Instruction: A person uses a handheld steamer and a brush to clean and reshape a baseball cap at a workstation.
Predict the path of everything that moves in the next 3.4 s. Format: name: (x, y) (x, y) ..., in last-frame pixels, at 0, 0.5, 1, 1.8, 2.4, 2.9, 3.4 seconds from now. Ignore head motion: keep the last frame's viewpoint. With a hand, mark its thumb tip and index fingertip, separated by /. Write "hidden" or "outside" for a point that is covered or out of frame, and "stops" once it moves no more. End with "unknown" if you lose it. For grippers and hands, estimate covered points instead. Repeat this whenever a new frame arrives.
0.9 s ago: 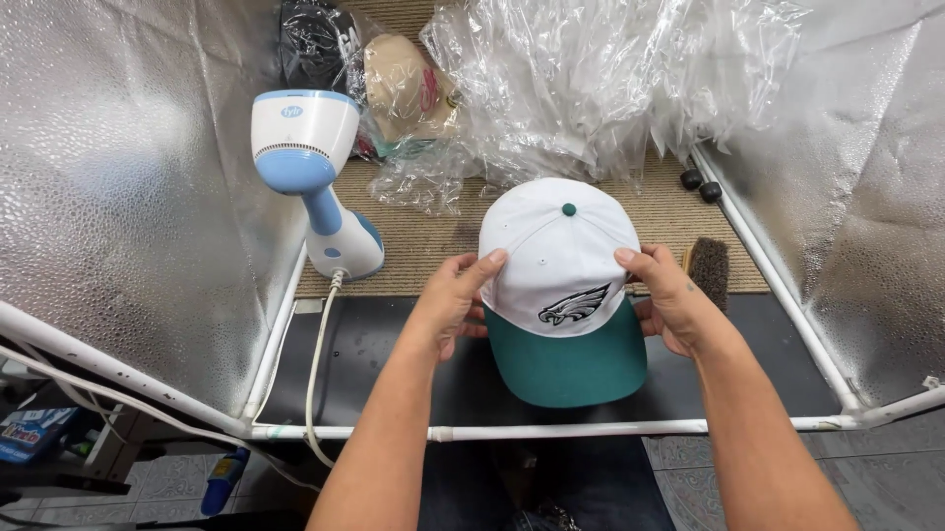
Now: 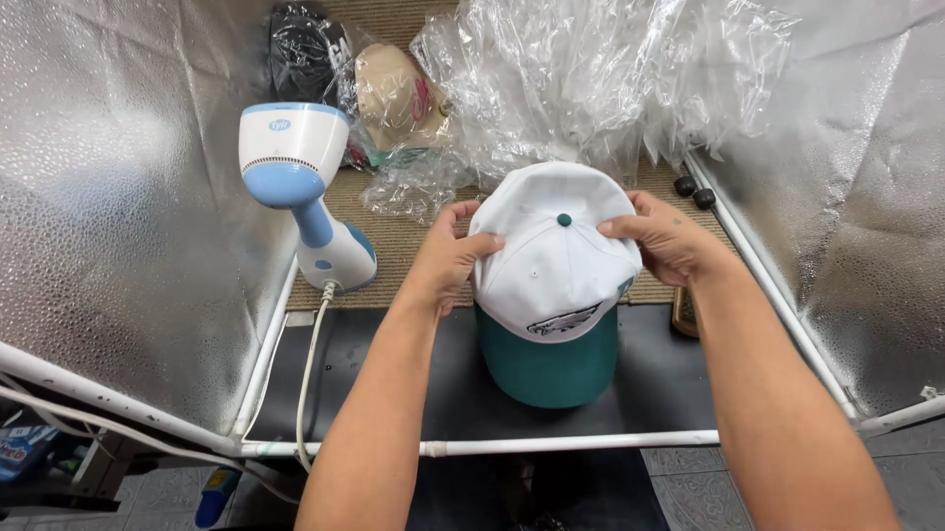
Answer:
white and green Eagles baseball cap: (552, 283) (532, 236) (530, 227) (536, 247) (576, 373) (579, 382) (567, 370)
left hand: (501, 239)/(475, 209) (480, 205)/(436, 186) (461, 193)/(438, 188) (539, 227)/(527, 212) (559, 257)/(555, 228) (516, 286)/(510, 276) (472, 319)/(443, 282)
right hand: (600, 228)/(608, 205) (582, 192)/(604, 171) (590, 166)/(583, 196) (594, 191)/(592, 228) (673, 275)/(607, 213) (647, 332)/(629, 285) (679, 354)/(621, 319)

